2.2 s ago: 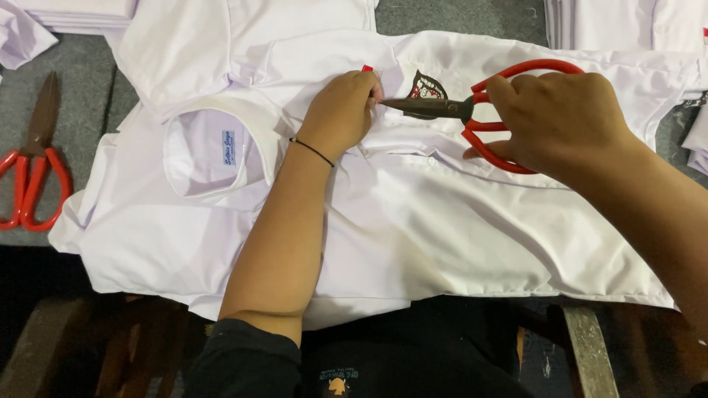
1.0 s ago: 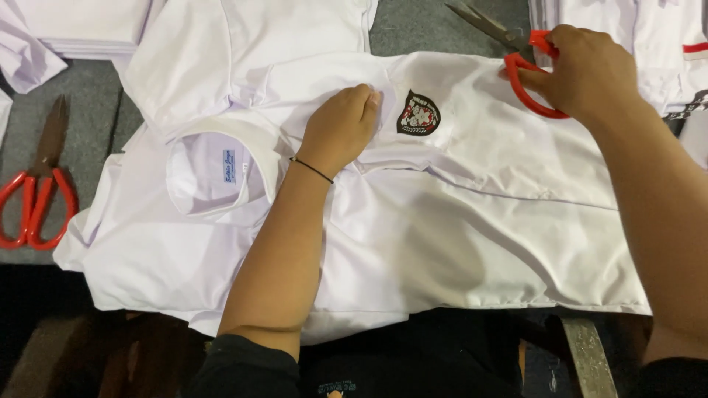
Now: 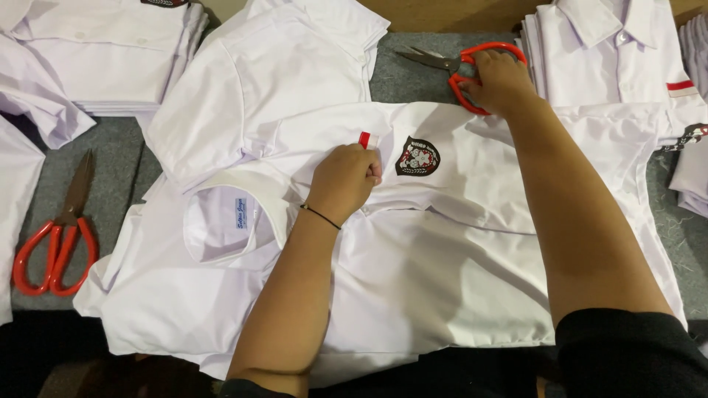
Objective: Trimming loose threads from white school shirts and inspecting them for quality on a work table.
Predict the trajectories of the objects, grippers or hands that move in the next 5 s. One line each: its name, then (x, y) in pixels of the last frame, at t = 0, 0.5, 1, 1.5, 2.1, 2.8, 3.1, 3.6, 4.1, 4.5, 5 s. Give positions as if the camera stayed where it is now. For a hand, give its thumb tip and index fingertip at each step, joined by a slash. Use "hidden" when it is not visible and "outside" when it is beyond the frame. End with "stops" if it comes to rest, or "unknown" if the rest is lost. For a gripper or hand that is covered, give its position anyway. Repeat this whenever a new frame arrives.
white school shirt with badge: (400, 223) (403, 222) (412, 225) (445, 243) (427, 248) (421, 242) stops
left hand: (363, 179)/(374, 185) (371, 168)/(372, 180) (380, 175)/(383, 177) (356, 224)/(359, 212) (320, 255)/(337, 230) (435, 215)/(429, 215) (434, 211)/(432, 212) (435, 214)/(433, 215) (435, 216)/(432, 216) (435, 219)/(432, 217) (440, 229)/(438, 220)
right hand: (464, 82)/(477, 64) (469, 93)/(474, 68) (629, 231)/(646, 205) (691, 224)/(677, 220) (647, 197)/(655, 201) (440, 240)/(442, 228) (438, 230)/(440, 225) (443, 227)/(449, 225) (442, 228)/(450, 228) (443, 228)/(451, 231) (442, 226)/(446, 219)

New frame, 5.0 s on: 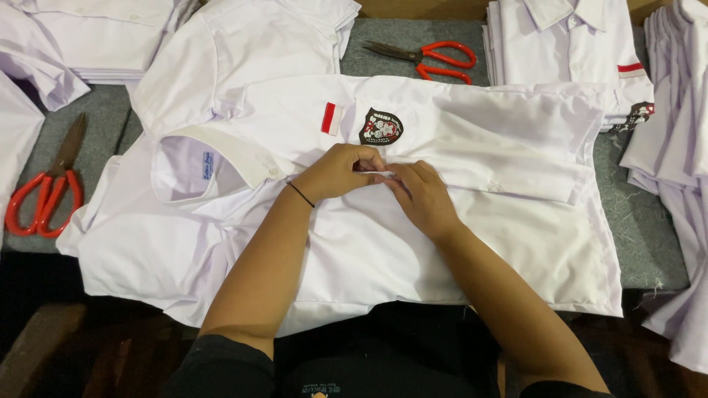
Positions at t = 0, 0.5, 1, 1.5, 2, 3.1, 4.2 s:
left hand: (385, 181)/(384, 174) (382, 181)/(382, 175) (383, 178)/(384, 172) (383, 189)/(385, 174) (432, 168)/(443, 164) (433, 153)/(430, 153) (424, 210)/(441, 160)
right hand: (387, 179)/(389, 171) (391, 176)/(395, 178) (395, 176)/(396, 182) (438, 188)/(441, 175) (445, 188)/(447, 178) (437, 203)/(445, 198) (436, 199)/(434, 193)

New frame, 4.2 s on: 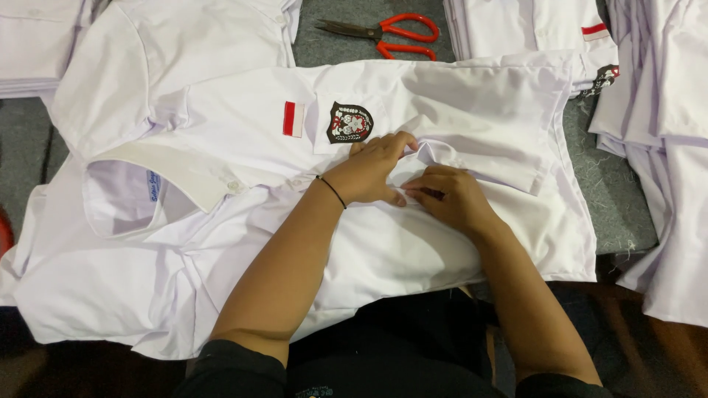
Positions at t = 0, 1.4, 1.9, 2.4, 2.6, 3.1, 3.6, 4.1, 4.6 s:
red-handled scissors: (381, 34) (375, 32) (372, 33) outside outside (515, 209) (491, 219) (481, 217) (479, 220)
left hand: (401, 206)/(413, 151) (408, 179)/(409, 179) (409, 186)/(404, 187) (400, 186)/(404, 187) (407, 190)/(404, 189) (403, 181)/(401, 183) (411, 183)/(406, 186) stops
right hand: (412, 193)/(409, 187) (415, 46)/(410, 32) (394, 57)/(403, 49) (411, 17)/outside outside (496, 235)/(535, 219) (474, 243)/(518, 228) (465, 243)/(525, 237) (466, 240)/(523, 240)

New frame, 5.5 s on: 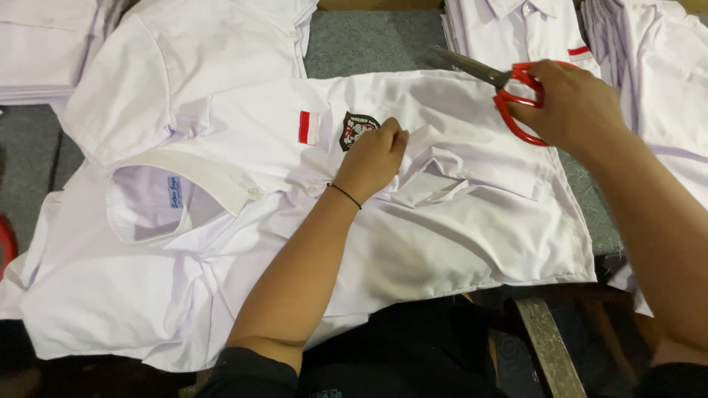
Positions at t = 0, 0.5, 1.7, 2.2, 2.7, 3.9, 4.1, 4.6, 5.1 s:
red-handled scissors: (507, 81) (405, 35) (401, 48) stops
left hand: (404, 134)/(394, 148) (397, 134)/(387, 147) (426, 181)/(429, 162) (426, 167)/(428, 161) (429, 163)/(431, 160) (431, 166)/(425, 171) (432, 171)/(427, 174) (436, 165)/(426, 171) (438, 161)/(433, 168)
right hand: (506, 99)/(532, 86) (416, 45)/(413, 28) (499, 198)/(494, 184) (508, 202)/(495, 187) (526, 190)/(535, 189) (438, 183)/(439, 175) (439, 183)/(439, 177) (438, 177)/(439, 173) (438, 182)/(444, 172)

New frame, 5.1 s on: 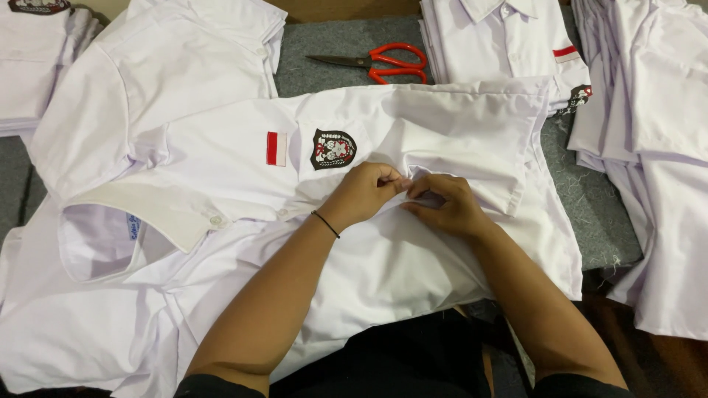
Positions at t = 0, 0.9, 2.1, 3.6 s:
left hand: (406, 184)/(404, 190) (401, 181)/(402, 189) (408, 201)/(404, 185) (389, 190)/(399, 179)
right hand: (406, 206)/(411, 196) (403, 204)/(409, 200) (404, 197)/(414, 187) (406, 191)/(411, 190)

